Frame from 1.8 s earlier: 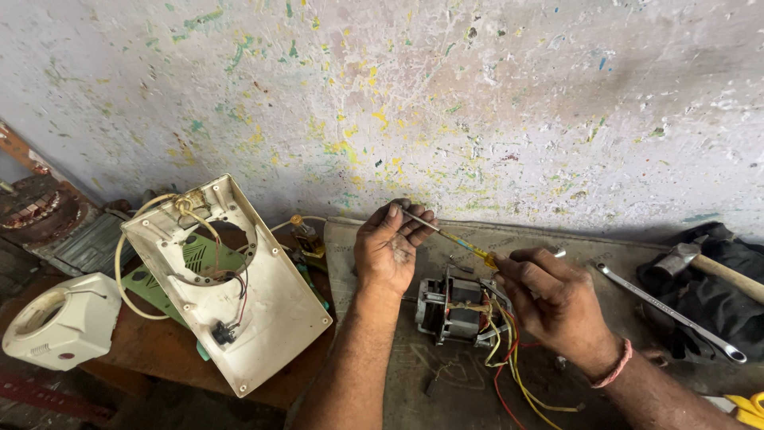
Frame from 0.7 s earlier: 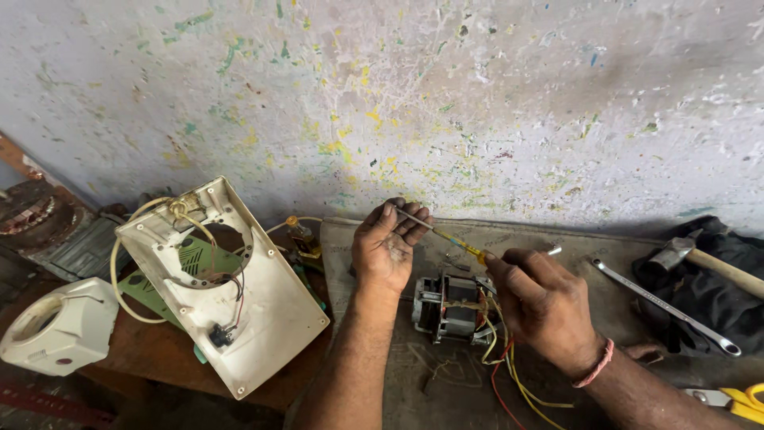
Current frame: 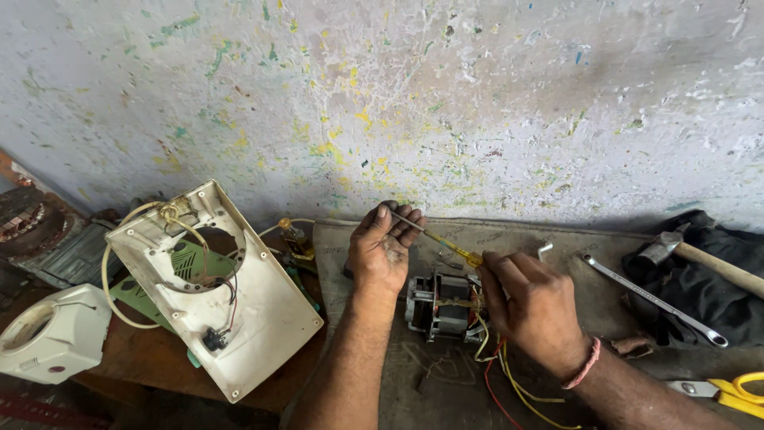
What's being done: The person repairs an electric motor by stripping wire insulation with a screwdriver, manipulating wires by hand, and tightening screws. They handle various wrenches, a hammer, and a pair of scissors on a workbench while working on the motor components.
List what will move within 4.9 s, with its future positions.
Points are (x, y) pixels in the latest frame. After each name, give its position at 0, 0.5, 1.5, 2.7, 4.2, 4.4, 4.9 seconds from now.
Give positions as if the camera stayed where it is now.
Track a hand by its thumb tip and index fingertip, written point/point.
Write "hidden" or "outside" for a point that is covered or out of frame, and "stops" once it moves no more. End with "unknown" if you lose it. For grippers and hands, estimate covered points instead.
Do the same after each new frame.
yellow-handled screwdriver: (468, 256) (467, 257) (615, 262) (632, 294) stops
small black motor part: (389, 210) (388, 210) (442, 238) (489, 270) (519, 310) stops
left hand: (383, 209)/(393, 207) (382, 208)/(393, 206) (440, 245)/(444, 232) (476, 270)/(482, 263) (471, 270)/(477, 253) stops
right hand: (484, 273)/(487, 259) (478, 275)/(482, 252) (630, 257)/(635, 252) (509, 283)/(506, 269) (514, 319)/(514, 317) (511, 323)/(511, 317) (510, 323)/(507, 309)

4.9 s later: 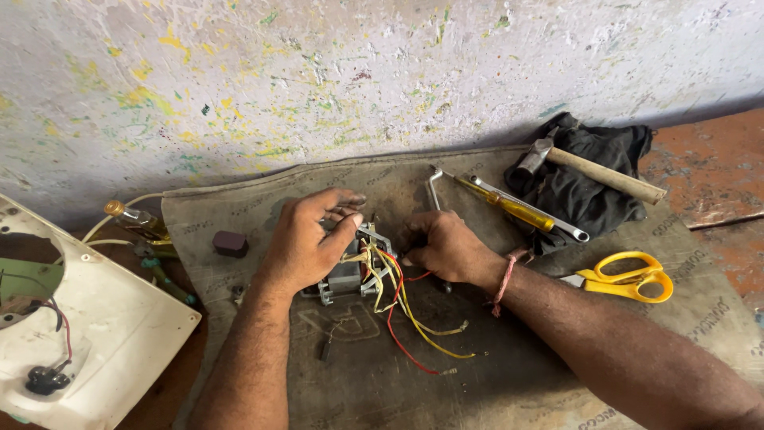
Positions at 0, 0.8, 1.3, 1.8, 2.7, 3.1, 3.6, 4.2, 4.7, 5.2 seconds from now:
left hand: (356, 217)/(359, 200) (357, 218)/(360, 200) (358, 218)/(361, 200) (359, 217)/(362, 200) (358, 218)/(361, 201) (359, 217)/(362, 200) (358, 217)/(361, 201) (358, 219)/(361, 202) (279, 207)/(274, 188) (279, 273)/(272, 256)

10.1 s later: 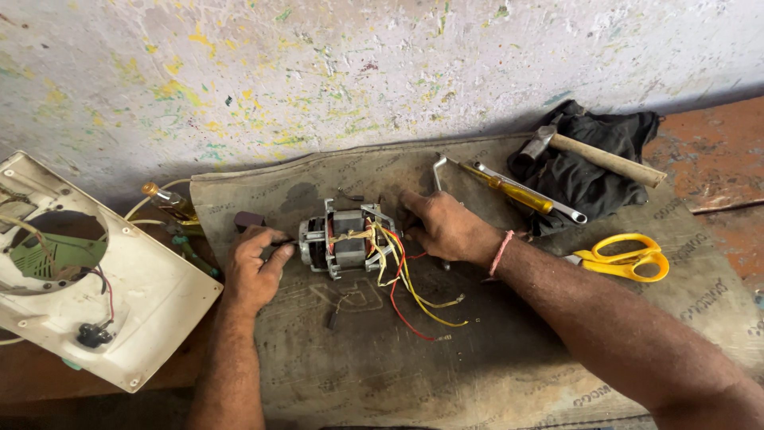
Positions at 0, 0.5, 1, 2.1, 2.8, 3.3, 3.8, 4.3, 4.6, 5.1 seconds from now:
left hand: (292, 247)/(285, 238) (291, 247)/(284, 237) (293, 247)/(286, 239) (293, 245)/(285, 238) (292, 249)/(284, 240) (288, 250)/(281, 238) (282, 248)/(274, 238) (274, 245)/(265, 240) (287, 252)/(279, 248) (283, 254)/(275, 251)
right hand: (413, 235)/(408, 216) (412, 235)/(408, 212) (413, 240)/(411, 223) (414, 240)/(413, 229) (408, 241)/(413, 226) (412, 244)/(410, 228) (408, 245)/(404, 234) (400, 241)/(413, 225) (406, 243)/(405, 229) (404, 242)/(411, 227)

